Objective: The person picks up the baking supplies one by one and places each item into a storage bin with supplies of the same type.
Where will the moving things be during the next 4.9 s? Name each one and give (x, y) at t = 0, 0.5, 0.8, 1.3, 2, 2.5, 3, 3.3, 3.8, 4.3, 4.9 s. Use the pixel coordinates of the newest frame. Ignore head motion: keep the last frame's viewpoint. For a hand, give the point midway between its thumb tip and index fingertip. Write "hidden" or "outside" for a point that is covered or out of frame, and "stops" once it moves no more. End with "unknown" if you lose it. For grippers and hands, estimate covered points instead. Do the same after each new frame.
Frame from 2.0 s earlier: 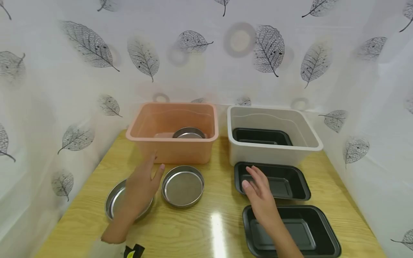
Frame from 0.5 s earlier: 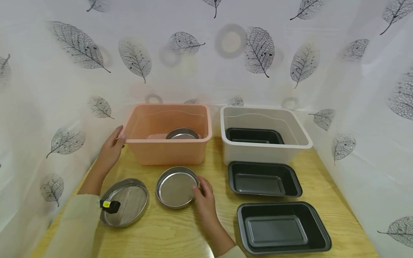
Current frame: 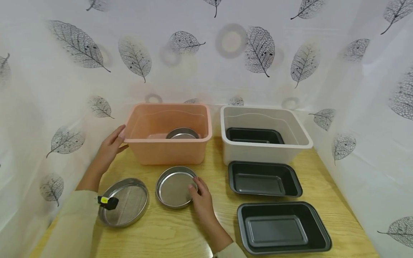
round steel cake pan: (177, 187) (178, 188) (179, 185) (175, 181) (184, 160) (190, 139) (190, 122) (186, 121) (184, 118) (176, 126) (180, 131)
right hand: (191, 181) (190, 181) (192, 180) (192, 176) (203, 156) (208, 133) (206, 116) (202, 113) (196, 107) (183, 114) (181, 121)

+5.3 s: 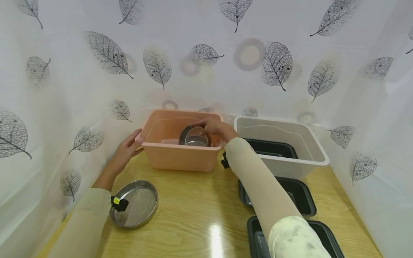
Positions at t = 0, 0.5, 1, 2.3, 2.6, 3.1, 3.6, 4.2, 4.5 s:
right hand: (195, 129) (195, 123) (200, 121) (183, 159) (168, 180) (153, 196) (149, 199) (151, 196) (157, 194)

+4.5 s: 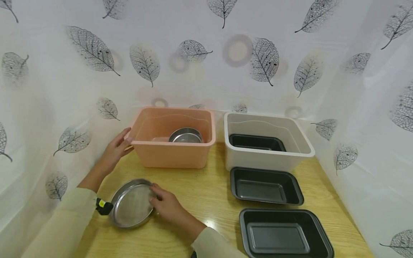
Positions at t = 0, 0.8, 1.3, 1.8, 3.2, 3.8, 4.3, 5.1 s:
round steel cake pan: (133, 204) (148, 190) (154, 176) (160, 162) (180, 124) (182, 126) (182, 128) (183, 134)
right hand: (148, 192) (164, 182) (172, 169) (179, 154) (195, 116) (193, 117) (191, 117) (188, 125)

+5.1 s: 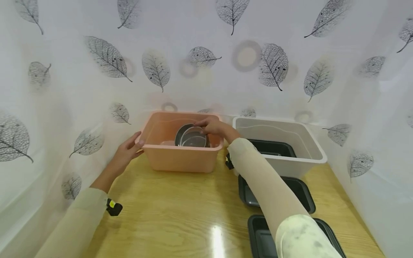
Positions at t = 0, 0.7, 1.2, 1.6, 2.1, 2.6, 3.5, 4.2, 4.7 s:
left hand: (141, 136) (140, 136) (140, 136) (140, 137) (137, 142) (142, 155) (208, 173) (235, 175) (246, 177)
right hand: (197, 129) (199, 123) (218, 119) (235, 124) (261, 127) (291, 133) (321, 151) stops

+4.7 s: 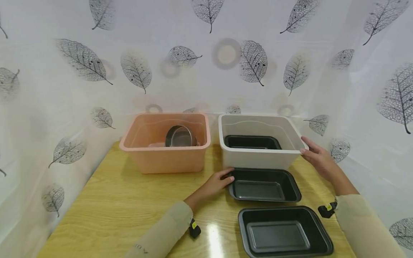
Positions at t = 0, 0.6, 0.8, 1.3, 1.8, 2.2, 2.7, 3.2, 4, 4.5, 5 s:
black rectangular loaf pan: (264, 186) (263, 185) (263, 186) (259, 183) (262, 179) (262, 176) (261, 159) (261, 142) (260, 130) (260, 130) (259, 135)
left hand: (234, 173) (235, 173) (235, 174) (230, 171) (230, 166) (228, 161) (225, 146) (226, 130) (233, 116) (238, 117) (242, 122)

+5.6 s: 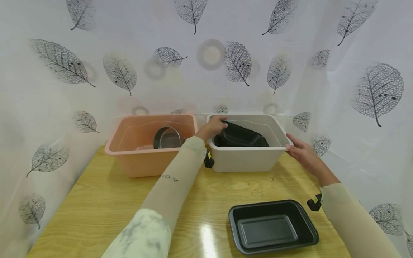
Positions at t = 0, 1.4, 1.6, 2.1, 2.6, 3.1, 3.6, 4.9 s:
left hand: (228, 121) (237, 130) (241, 141) (236, 169) (233, 188) (239, 209) (242, 211) (237, 205)

